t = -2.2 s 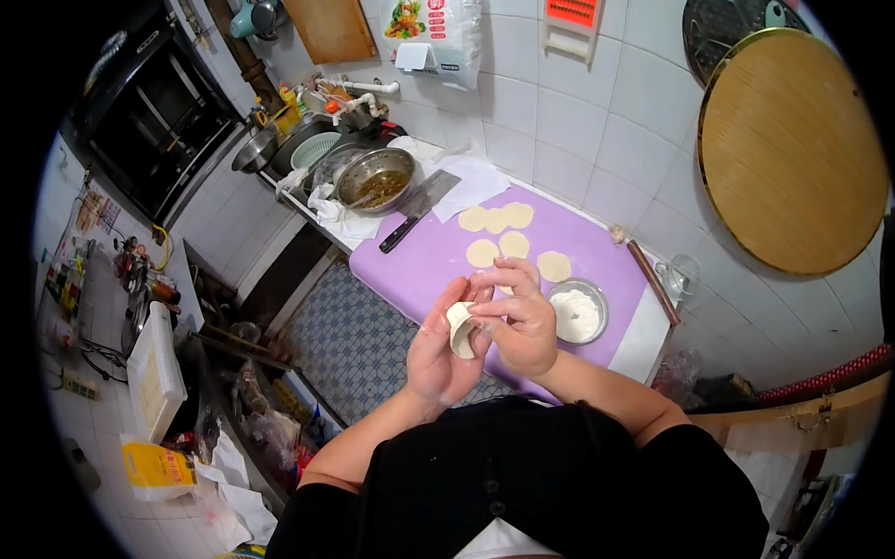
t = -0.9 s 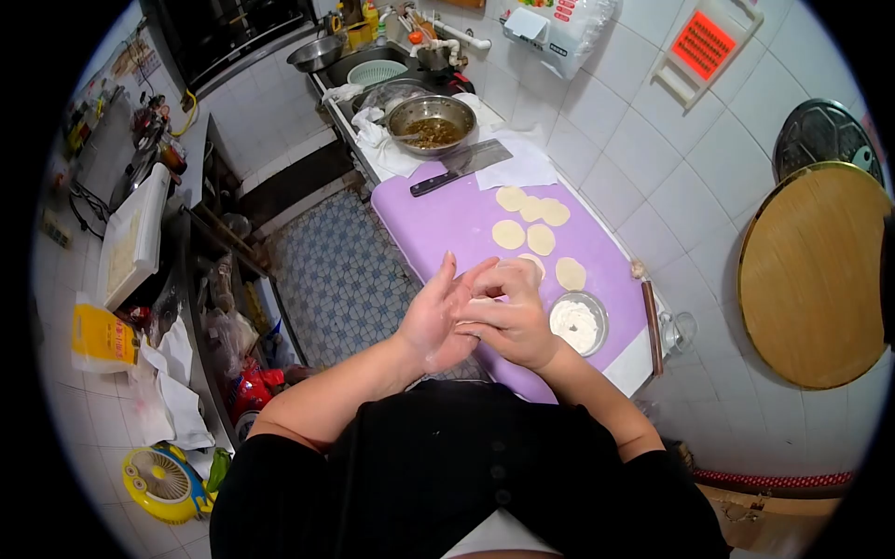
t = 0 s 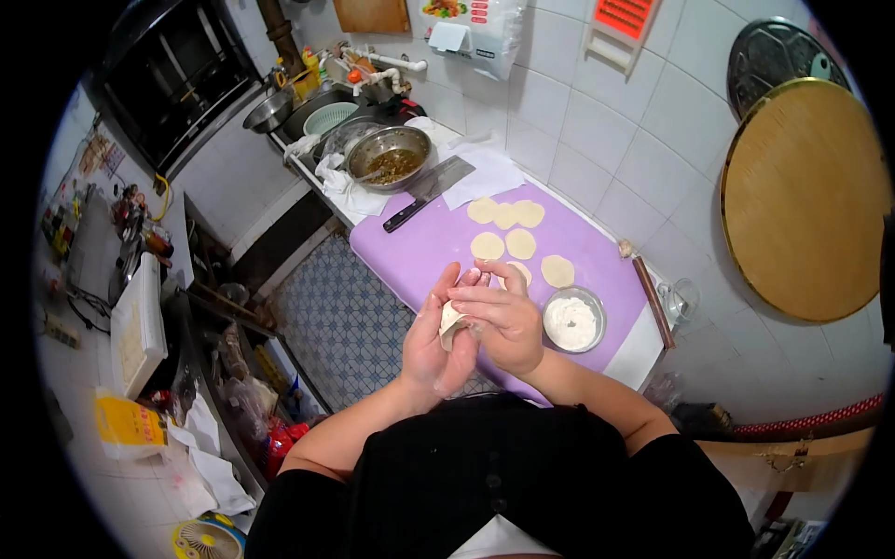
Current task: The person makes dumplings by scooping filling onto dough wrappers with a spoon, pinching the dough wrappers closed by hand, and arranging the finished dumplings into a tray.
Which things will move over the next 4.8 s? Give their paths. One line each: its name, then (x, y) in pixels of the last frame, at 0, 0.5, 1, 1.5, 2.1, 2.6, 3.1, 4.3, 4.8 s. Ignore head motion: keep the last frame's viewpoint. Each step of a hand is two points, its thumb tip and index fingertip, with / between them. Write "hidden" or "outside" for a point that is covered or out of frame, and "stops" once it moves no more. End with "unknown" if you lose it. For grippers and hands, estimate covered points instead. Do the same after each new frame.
folded dumpling: (453, 323) (505, 317) (582, 322) (584, 318) (452, 267) (196, 315) (138, 331) (132, 311) hidden
left hand: (429, 290)/(454, 264) (483, 296)/(510, 286) (585, 326)/(586, 316) (588, 317)/(587, 316) (432, 269)/(424, 236) (196, 324)/(193, 302) (142, 333)/(140, 321) (132, 318)/(132, 308) (116, 296)/(115, 289)
right hand: (464, 317)/(457, 303) (515, 311)/(517, 282) (631, 351)/(635, 340) (636, 343)/(628, 332) (486, 237)/(450, 219) (194, 275)/(177, 296) (142, 294)/(138, 319) (128, 262)/(129, 275) (137, 256)/(137, 265)

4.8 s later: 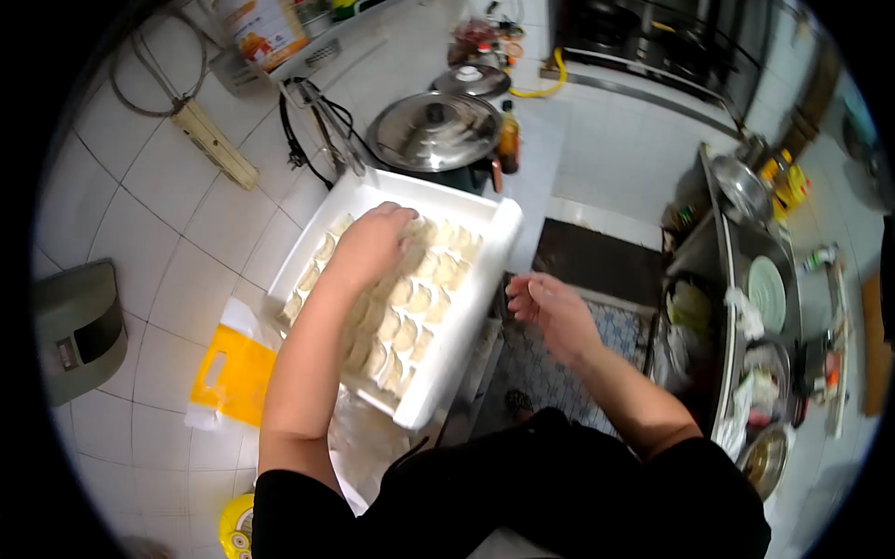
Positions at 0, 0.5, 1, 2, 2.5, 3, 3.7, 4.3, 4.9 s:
round dough wrapper: (718, 558) (718, 558) (718, 558) outside (725, 557) (722, 548) (728, 537) (735, 523) (754, 507)
metal spoon: hidden hidden (755, 532) (761, 522) (765, 500) (765, 483) (759, 493) (752, 491) (770, 532)
left hand: (403, 243)/(410, 221) (615, 506)/(635, 490) outside (732, 519)/(750, 510) (747, 490)/(750, 489) (758, 469)/(756, 464) (751, 475)/(745, 477) (746, 464)/(742, 470) (735, 528)/(748, 529)
right hand: (534, 284)/(513, 282) (655, 494)/(654, 482) outside outside outside/(738, 554) (736, 554)/(736, 543) (743, 544)/(744, 532) (751, 530)/(753, 520) (772, 523)/(775, 506)

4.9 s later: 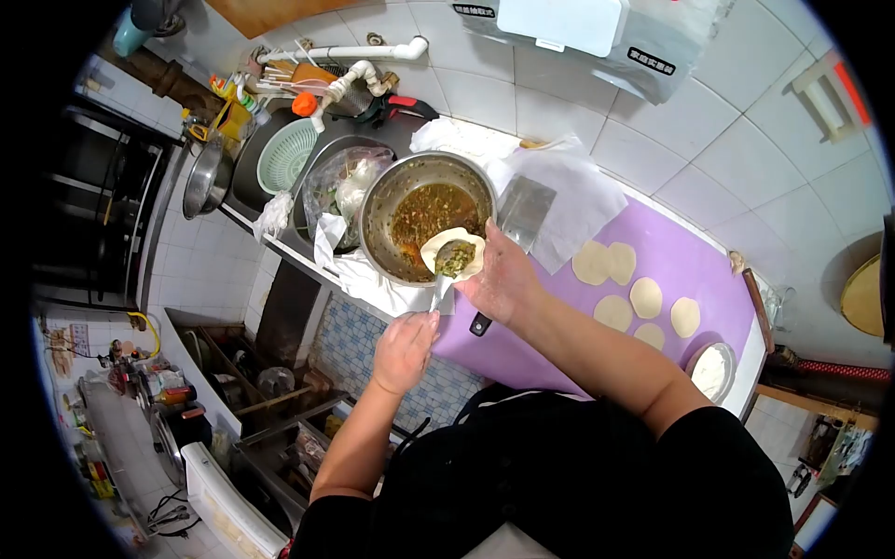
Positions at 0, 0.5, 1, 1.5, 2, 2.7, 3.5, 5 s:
round dough wrapper: (453, 254) (463, 257) (474, 256) (499, 255) (504, 259) (483, 261) (472, 264) (505, 463)
metal spoon: (445, 279) (448, 287) (453, 267) (426, 248) (435, 262) (436, 255) (448, 277) (440, 283)
left hand: (432, 333)/(438, 313) (389, 294)/(403, 294) (405, 275)/(416, 271) (397, 269)/(400, 264) (396, 265)/(407, 264) (387, 274)/(400, 269) (391, 291)/(404, 286) (491, 469)/(482, 457)
right hand: (488, 220)/(452, 218) (500, 225)/(459, 220) (510, 224)/(469, 224) (536, 227)/(499, 229) (537, 233)/(506, 235) (512, 231)/(475, 232) (511, 229)/(467, 236) (506, 478)/(483, 445)

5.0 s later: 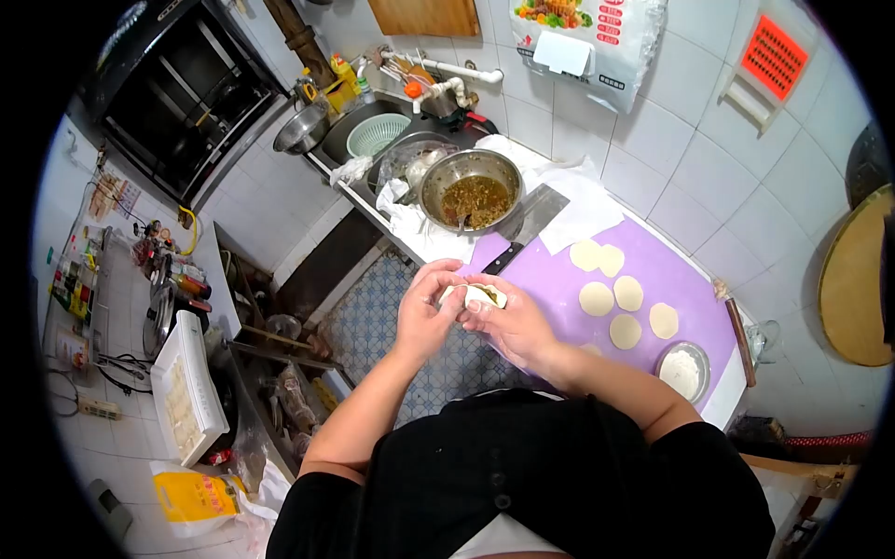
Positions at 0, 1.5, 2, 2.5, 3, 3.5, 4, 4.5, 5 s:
round dough wrapper: (475, 296) (610, 423) (607, 438) (606, 440) (609, 439) (599, 434) (602, 442) stops
left hand: (464, 292)/(461, 280) (615, 430)/(605, 395) (614, 445)/(611, 407) (622, 449)/(614, 410) (611, 449)/(615, 412) (607, 442)/(600, 408) (612, 448)/(607, 411) (610, 451)/(606, 412) (601, 444)/(601, 403)
right hand: (472, 301)/(464, 280) (641, 416)/(645, 405) (631, 441)/(635, 424) (631, 437)/(634, 426) (626, 435)/(626, 426) (620, 432)/(623, 422) (620, 446)/(623, 437) (617, 440)/(620, 435) (610, 444)/(608, 439)

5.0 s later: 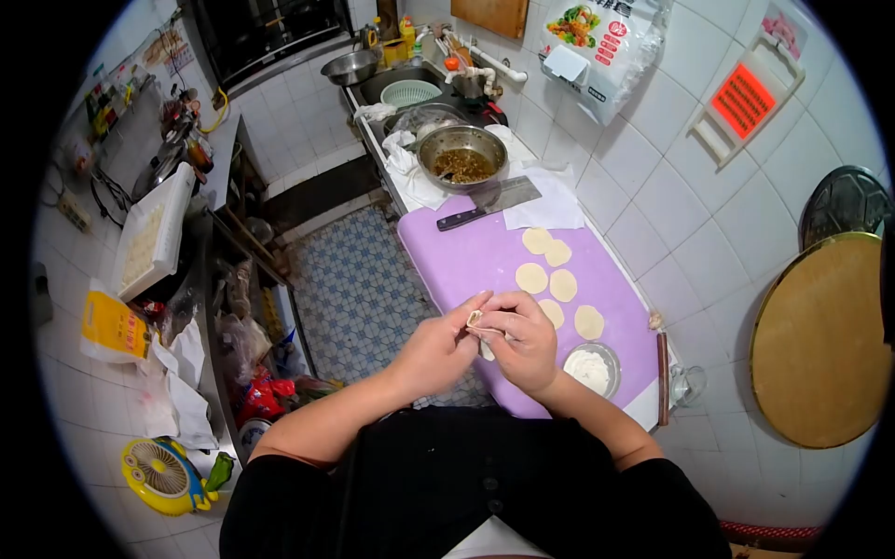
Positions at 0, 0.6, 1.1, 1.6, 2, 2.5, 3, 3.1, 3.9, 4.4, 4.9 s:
round dough wrapper: (478, 327) (494, 323) (491, 348) (481, 327) (479, 326) (482, 325) (484, 323) (485, 324) (477, 328) (458, 333) (451, 336)
left hand: (474, 334)/(486, 298) (488, 339)/(493, 291) (483, 344)/(496, 307) (470, 323)/(493, 292) (464, 324)/(492, 292) (462, 320)/(496, 286) (462, 312)/(497, 275) (467, 306)/(500, 273) (460, 289)/(509, 290) (435, 285)/(494, 286) (429, 283)/(483, 286)
right hand: (480, 330)/(478, 318) (483, 324)/(484, 311) (479, 328)/(479, 316) (489, 329)/(487, 318) (484, 333)/(486, 322) (488, 333)/(490, 322) (499, 321)/(503, 312) (499, 321)/(501, 311) (488, 329)/(484, 321) (463, 338)/(456, 331) (451, 344)/(445, 330)

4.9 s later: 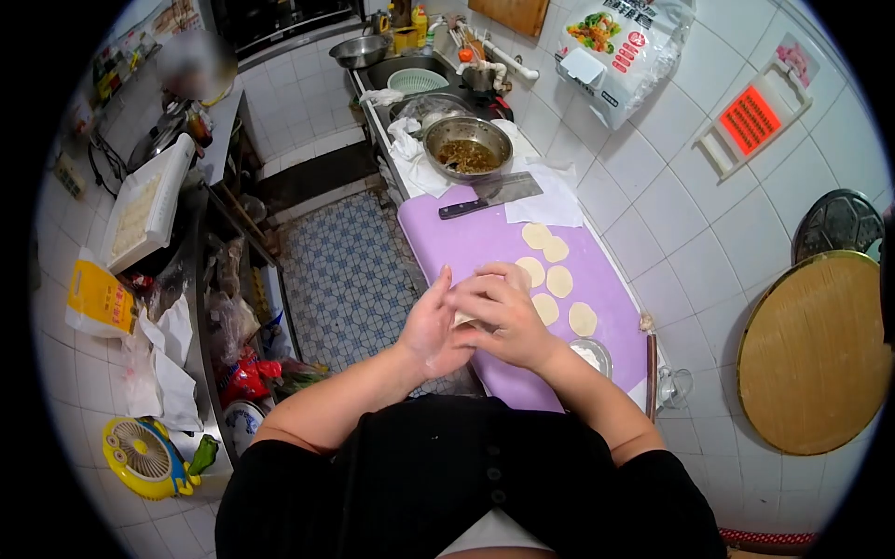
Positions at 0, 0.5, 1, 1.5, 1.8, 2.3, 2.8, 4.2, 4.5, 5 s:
round dough wrapper: (463, 320) (463, 313) (496, 306) (562, 351) (582, 364) (581, 376) (615, 384) (179, 233) (144, 204) (134, 183)
left hand: (443, 266)/(495, 273) (445, 280)/(476, 258) (477, 276)/(505, 254) (570, 316)/(585, 331) (584, 374)/(592, 362) (580, 378)/(584, 372) (605, 389)/(625, 386) (172, 246)/(179, 216) (144, 210)/(148, 196) (134, 189)/(134, 179)
right hand: (462, 328)/(458, 313) (477, 305)/(473, 290) (506, 298)/(514, 278) (557, 362)/(572, 332) (604, 393)/(619, 380) (613, 412)/(619, 405) (638, 385)/(627, 356) (185, 198)/(168, 223) (158, 177)/(149, 199) (163, 139)/(159, 149)

